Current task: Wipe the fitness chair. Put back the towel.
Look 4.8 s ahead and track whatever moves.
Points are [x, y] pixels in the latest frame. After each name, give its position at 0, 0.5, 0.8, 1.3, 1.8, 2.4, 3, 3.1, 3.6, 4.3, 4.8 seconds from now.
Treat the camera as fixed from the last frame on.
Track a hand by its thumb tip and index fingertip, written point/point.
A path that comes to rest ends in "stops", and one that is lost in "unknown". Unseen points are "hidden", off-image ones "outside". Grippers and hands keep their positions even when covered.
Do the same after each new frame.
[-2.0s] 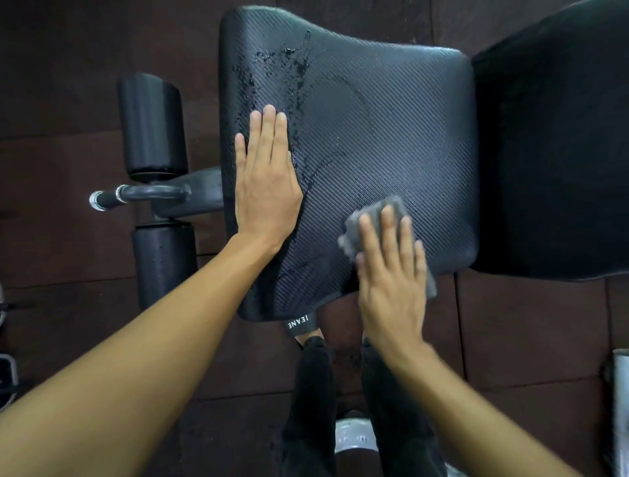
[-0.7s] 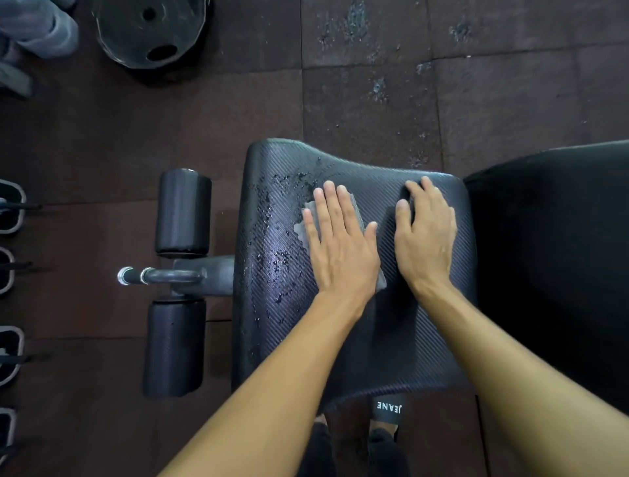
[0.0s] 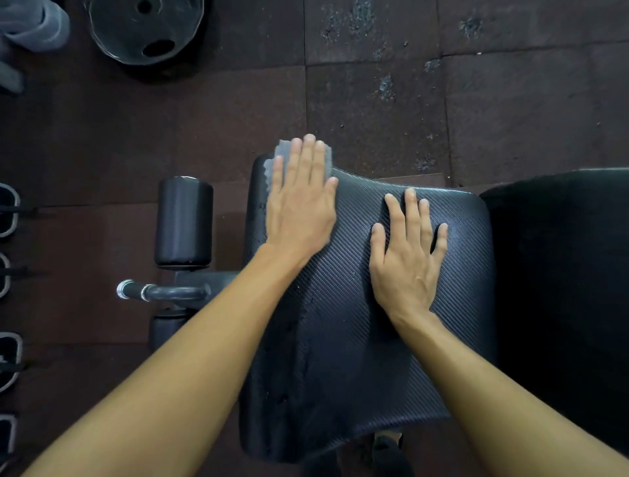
gray folded towel: [298, 179] [286, 205] [262, 266] [274, 266] [296, 347] [330, 366] [336, 345] [340, 343] outside hidden hidden
left hand: [319, 178]/[302, 142] [315, 211]/[301, 173] [291, 278]/[265, 243] [297, 267]/[272, 233] [322, 347]/[301, 307] [369, 353]/[347, 313] [273, 340]/[259, 302] [273, 340]/[259, 302] [13, 473]/[23, 387] unknown
right hand: [381, 228]/[397, 196] [365, 273]/[377, 235] [362, 280]/[376, 242] [362, 278]/[374, 242] [362, 279]/[374, 243] [381, 270]/[379, 243] [308, 360]/[344, 317] [320, 355]/[343, 318] [180, 467]/[197, 410] unknown

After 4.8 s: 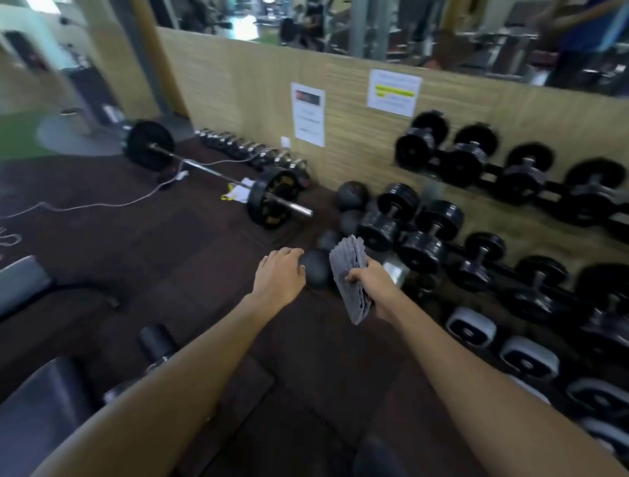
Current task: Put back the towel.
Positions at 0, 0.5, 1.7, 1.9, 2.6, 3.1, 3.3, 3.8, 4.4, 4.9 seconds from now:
gray folded towel: [351, 277] [261, 170] [105, 113] [84, 104] [34, 92] [14, 80] [11, 76] [5, 66] [0, 57] [1, 52]
left hand: [296, 261]/[296, 246] [220, 173]/[215, 168] [76, 118]/[74, 119] [56, 110]/[55, 112] [9, 95]/[9, 97] outside outside outside outside outside
right hand: [345, 276]/[337, 259] [260, 172]/[249, 163] [105, 115]/[98, 113] [83, 105]/[77, 104] [34, 93]/[29, 91] [13, 80]/[10, 80] [10, 77]/[7, 76] [5, 66]/[3, 65] outside outside/[1, 53]

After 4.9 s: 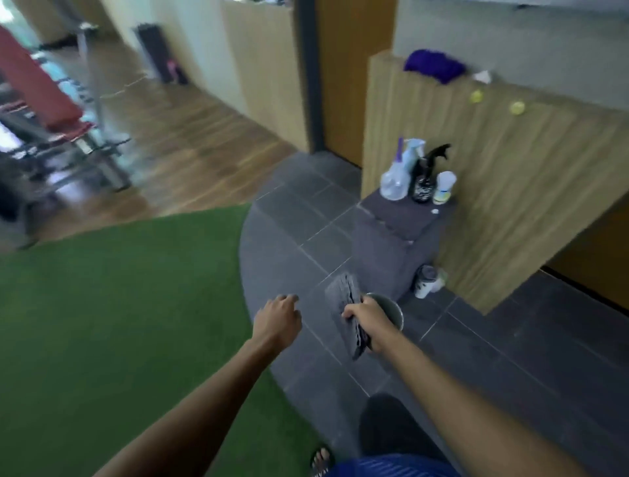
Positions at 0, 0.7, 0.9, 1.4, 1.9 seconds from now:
gray folded towel: [348, 313] [384, 213] [387, 220] [408, 219] [407, 201]
left hand: [294, 309]/[296, 296] [361, 191]/[369, 189] [370, 197]/[378, 197] [382, 216]/[389, 209] [372, 198]/[384, 192]
right hand: [345, 316]/[341, 307] [381, 216]/[381, 208] [385, 216]/[390, 216] [400, 210]/[417, 208] [398, 201]/[414, 200]

